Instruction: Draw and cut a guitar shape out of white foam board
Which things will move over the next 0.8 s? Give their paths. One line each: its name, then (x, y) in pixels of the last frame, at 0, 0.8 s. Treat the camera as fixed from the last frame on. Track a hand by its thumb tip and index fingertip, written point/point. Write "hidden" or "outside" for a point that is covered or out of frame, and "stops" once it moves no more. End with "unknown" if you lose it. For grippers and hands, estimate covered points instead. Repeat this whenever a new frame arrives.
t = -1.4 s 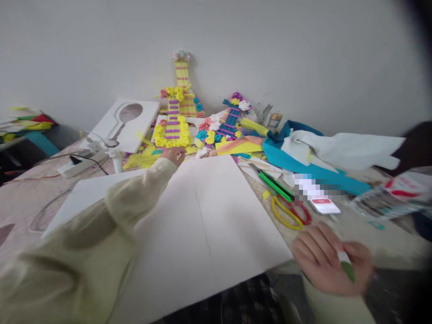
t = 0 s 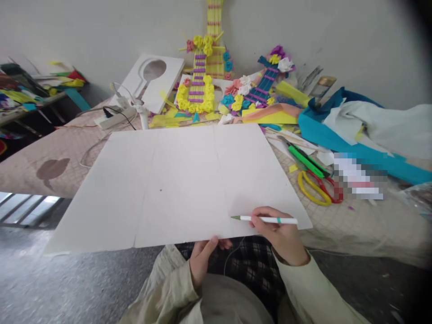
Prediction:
right hand: (252, 217)/(252, 220) (252, 227)/(253, 234)

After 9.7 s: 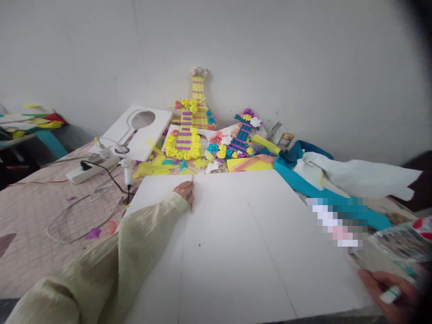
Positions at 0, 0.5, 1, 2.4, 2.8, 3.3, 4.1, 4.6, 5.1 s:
white pen with green tip: hidden hidden (325, 178) (206, 174) (206, 174) (207, 175) (207, 185) (208, 195) (228, 194)

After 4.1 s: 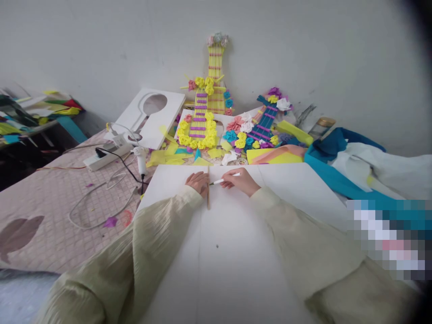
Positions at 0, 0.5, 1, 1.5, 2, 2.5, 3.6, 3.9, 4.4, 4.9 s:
white pen with green tip: (225, 179) (226, 190) (254, 194) (347, 229) (405, 292) (391, 313) outside (317, 235) (239, 206) (233, 205)
thin wooden stick: (208, 187) (209, 187) (207, 186) (203, 187) (202, 209) (207, 229) (208, 232) stops
left hand: (205, 189)/(210, 183) (207, 191)/(211, 183) (208, 186)/(207, 183) (206, 189)/(201, 192) (203, 210)/(200, 214) (208, 230)/(205, 236) (206, 233)/(210, 212) (204, 237)/(211, 211) (207, 238)/(211, 210) (208, 240)/(211, 212)
right hand: (223, 179)/(221, 180) (226, 191)/(223, 193) (253, 193)/(249, 194) (346, 226)/(332, 220) (409, 291)/(387, 276) (396, 313)/(371, 297) (425, 276)/(394, 268) (308, 230)/(299, 231) (237, 205)/(236, 206) (231, 204)/(231, 205)

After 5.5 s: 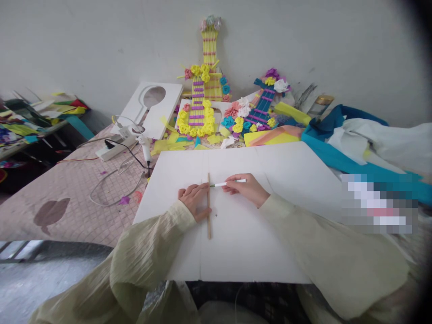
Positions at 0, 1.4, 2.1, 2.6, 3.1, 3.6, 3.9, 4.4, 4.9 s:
white pen with green tip: (228, 183) (235, 200) (237, 204) (233, 204) (233, 212) (240, 252) (244, 251) (235, 223) (237, 235)
left hand: (209, 211)/(210, 189) (207, 209)/(210, 189) (204, 195)/(207, 185) stops
right hand: (226, 183)/(225, 184) (233, 200)/(231, 201) (233, 201)/(234, 205) (230, 202)/(230, 203) (229, 211)/(228, 215) (233, 253)/(234, 257) (241, 248)/(240, 257) (235, 221)/(233, 221) (236, 229)/(233, 233)

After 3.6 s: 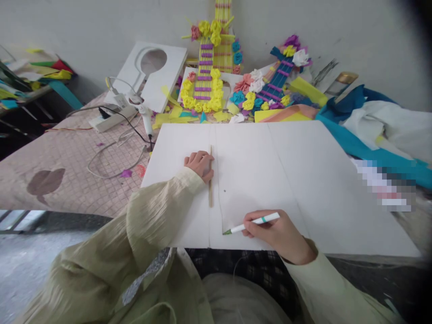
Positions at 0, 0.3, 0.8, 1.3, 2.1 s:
white pen with green tip: (251, 224) (258, 222) (247, 197) (249, 208) (252, 227)
right hand: (245, 225)/(244, 228) (256, 219)/(253, 227) (248, 195)/(243, 196) (248, 203)/(244, 207) (251, 223)/(247, 229)

